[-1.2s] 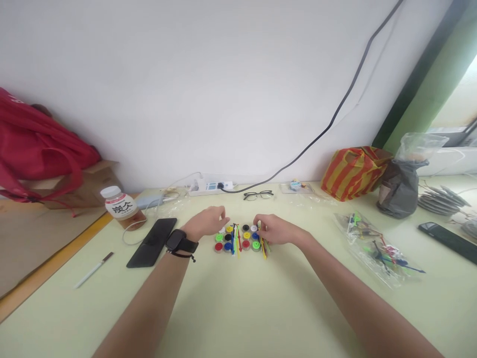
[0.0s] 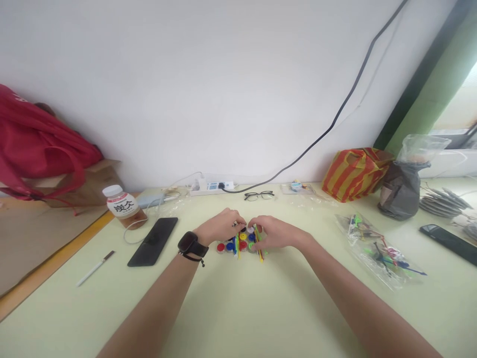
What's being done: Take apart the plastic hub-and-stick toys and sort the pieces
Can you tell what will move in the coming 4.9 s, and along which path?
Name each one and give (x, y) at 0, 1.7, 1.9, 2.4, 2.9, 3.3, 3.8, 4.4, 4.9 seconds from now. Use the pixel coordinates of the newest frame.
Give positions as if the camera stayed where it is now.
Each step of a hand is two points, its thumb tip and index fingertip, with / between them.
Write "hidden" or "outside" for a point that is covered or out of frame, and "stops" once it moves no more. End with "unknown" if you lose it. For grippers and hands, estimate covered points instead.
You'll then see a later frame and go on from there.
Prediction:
clear plastic bag: (388, 263) (333, 268) (313, 253) (299, 217) (292, 211) (294, 217) (311, 194) hidden hidden
black plastic hub: hidden hidden hidden hidden hidden hidden (283, 246) (279, 231) (264, 208)
black plastic stick: hidden hidden hidden hidden hidden hidden (289, 253) (283, 237) (267, 212)
left hand: (244, 227)/(247, 232) (233, 232)/(238, 216) (235, 229)/(239, 214) (264, 237)/(265, 239) (270, 223)/(269, 216) (295, 226)/(289, 215) (292, 239)/(288, 219) (286, 221)/(280, 213) (270, 198)/(265, 201)
right hand: (252, 253)/(250, 233) (347, 250)/(354, 262) (323, 229)/(326, 234) (297, 203)/(294, 200) (294, 200)/(289, 199) (288, 200)/(287, 197) (318, 184)/(318, 177) (298, 206)/(295, 208) (292, 232)/(290, 225)

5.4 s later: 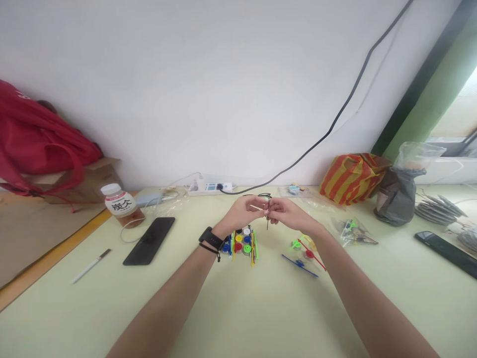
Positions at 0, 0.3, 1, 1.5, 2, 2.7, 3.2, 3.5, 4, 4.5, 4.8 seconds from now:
black plastic hub: (268, 213) (265, 212) (259, 232) hidden hidden (261, 233) stops
black plastic stick: (268, 219) (267, 208) (278, 225) stops
green plastic hub: (296, 244) (296, 244) (295, 243) (279, 218) (275, 224) (269, 234) stops
green plastic stick: (300, 247) (298, 246) (290, 243) (278, 212) (279, 210) (288, 229) stops
red plastic hub: (309, 254) (309, 254) (309, 254) (309, 254) (309, 254) (309, 254) (294, 230) (274, 212) (272, 240) (266, 240) (262, 241)
red plastic stick: (313, 256) (313, 256) (313, 256) (313, 256) (313, 256) (313, 256) (296, 235) (273, 220) (277, 226) (281, 231) (281, 231)
blue plastic hub: (299, 264) (299, 264) (299, 264) (299, 264) (299, 264) (299, 264) (299, 264) (299, 264) (299, 264) (299, 262) (284, 227)
blue plastic stick: (300, 266) (300, 266) (300, 266) (300, 266) (300, 266) (300, 266) (300, 266) (300, 266) (300, 266) (301, 268) (289, 233)
left hand: (271, 212)/(270, 206) (267, 220)/(270, 213) (264, 240)/(265, 238) (280, 226)/(281, 218) (280, 235)/(276, 235) (267, 241)/(270, 231) (271, 229)/(271, 220) (275, 219)/(281, 212) (274, 248)/(275, 247) (267, 247)/(270, 235) (275, 228)/(275, 223)
right hand: (267, 216)/(269, 215) (267, 215)/(269, 216) (302, 248)/(299, 243) (284, 221)/(285, 220) (282, 216)/(277, 214) (295, 234)/(300, 231) (292, 234)/(296, 231) (274, 217)/(275, 215) (283, 230)/(277, 225) (304, 274)/(300, 258) (289, 236)/(284, 234)

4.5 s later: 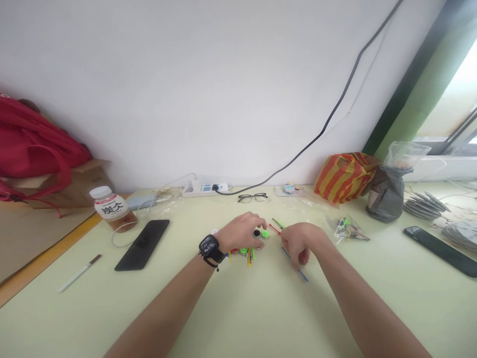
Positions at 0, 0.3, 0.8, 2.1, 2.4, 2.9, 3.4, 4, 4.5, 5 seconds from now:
blue plastic hub: (295, 262) (280, 227) (270, 209) (266, 246) (267, 244) stops
blue plastic stick: (297, 267) (285, 233) (273, 206) hidden (279, 239) stops
white plastic hub: (310, 234) (310, 234) (310, 234) hidden hidden (311, 231) (271, 212) (269, 248) (264, 249) (259, 249)
white plastic stick: (313, 240) (313, 240) (313, 240) hidden hidden (315, 239) (274, 207) (275, 223) (276, 237) (276, 237)
yellow plastic hub: (308, 245) (308, 245) (308, 245) (308, 245) (308, 245) (308, 245) (308, 245) (308, 245) (310, 242) (273, 211)
yellow plastic stick: (314, 249) (314, 249) (314, 249) (314, 249) (314, 249) (314, 249) (314, 249) (314, 249) (306, 240) (276, 210)
left hand: (263, 247)/(266, 235) (272, 228)/(272, 223) (273, 213)/(277, 201) (271, 253)/(276, 243) (273, 244)/(274, 235) (264, 245)/(264, 235) (275, 219)/(278, 212) (272, 257)/(274, 254) (266, 249)/(269, 244) (276, 221)/(275, 218)
right hand: (301, 273)/(296, 257) (286, 236)/(281, 234) (271, 213)/(269, 206) (280, 238)/(278, 229) (280, 234)/(277, 229) (313, 237)/(313, 230) (276, 214)/(276, 215) (274, 230)/(272, 223) (315, 246)/(318, 241) (271, 218)/(270, 207)

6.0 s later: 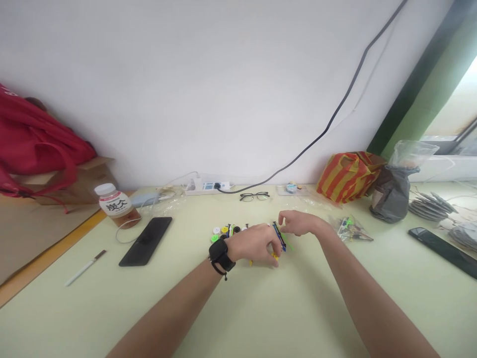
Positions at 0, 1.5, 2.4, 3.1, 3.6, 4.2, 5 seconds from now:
clear plastic bag: (351, 229) (326, 228) (318, 194) hidden hidden hidden hidden
red plastic hub: hidden hidden (331, 235) (341, 235) (295, 211) (294, 216) (290, 233)
red plastic stick: hidden hidden (336, 238) (348, 243) (293, 224) (294, 212) (301, 231)
blue plastic stick: hidden hidden (312, 235) (312, 235) hidden hidden (310, 224)
left hand: (278, 266)/(278, 261) (274, 241)/(277, 239) (275, 243)/(278, 240) (275, 236)/(277, 233) (305, 222)/(303, 213) (298, 222)/(295, 223) (290, 236)/(292, 237)
right hand: (283, 232)/(282, 227) (334, 215)/(341, 215) (338, 190)/(335, 186) (336, 228)/(325, 215) (296, 208)/(299, 200) (295, 221)/(292, 220) (313, 227)/(308, 219)

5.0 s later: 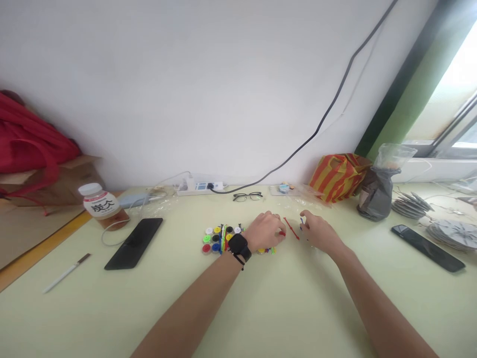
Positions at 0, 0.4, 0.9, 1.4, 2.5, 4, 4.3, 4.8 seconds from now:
blue plastic hub: (303, 227) (289, 215) (285, 229) hidden (283, 229) stops
blue plastic stick: (302, 224) (289, 222) (301, 212) (294, 227) stops
white plastic hub: (315, 245) (315, 245) (315, 245) (315, 245) (318, 215) (285, 241) (281, 238) (278, 236)
white plastic stick: (318, 252) (318, 252) (318, 252) (318, 252) (317, 216) hidden (294, 225) (304, 242)
left hand: (282, 236)/(285, 236) (291, 222)/(294, 214) (291, 232)/(289, 232) (284, 236)/(285, 229) (282, 237)/(286, 230) (289, 251)/(288, 247) (285, 243)/(289, 233) (283, 239)/(287, 232)
right hand: (305, 226)/(300, 219) (289, 214)/(288, 218) (294, 217)/(295, 214) (310, 220)/(315, 224) (316, 214)/(310, 213) (296, 222)/(294, 214) (292, 229)/(287, 227) (308, 224)/(303, 223)

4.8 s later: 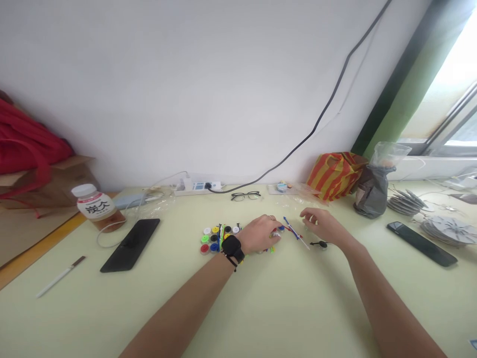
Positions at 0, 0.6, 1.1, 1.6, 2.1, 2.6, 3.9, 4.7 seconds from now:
green plastic hub: hidden (309, 219) (296, 212) (290, 241) (286, 236) stops
green plastic stick: hidden (313, 225) (298, 211) (294, 226) (297, 231) stops
yellow plastic hub: hidden hidden hidden hidden (321, 228) (312, 215) (290, 247) hidden
yellow plastic stick: hidden hidden hidden hidden (324, 232) (316, 218) (300, 230) (300, 230)
black plastic hub: (323, 244) (323, 244) (323, 244) (323, 244) (323, 244) (323, 244) (323, 244) (310, 227)
black plastic stick: (317, 244) (317, 244) (317, 244) (317, 244) (317, 244) (317, 244) (317, 244) (319, 230)
left hand: (281, 238)/(285, 231) (285, 230)/(288, 220) (295, 229)/(298, 225) (292, 246)/(294, 247) (287, 240)/(288, 240) (285, 226)/(289, 218) (295, 260)/(294, 256) (288, 238)/(291, 230)
right hand: (306, 223)/(301, 222) (307, 220)/(307, 221) (294, 222)/(293, 221) (292, 228)/(292, 223) (314, 220)/(315, 217) (310, 214)/(312, 216) (304, 222)/(307, 222) (313, 231)/(313, 230)

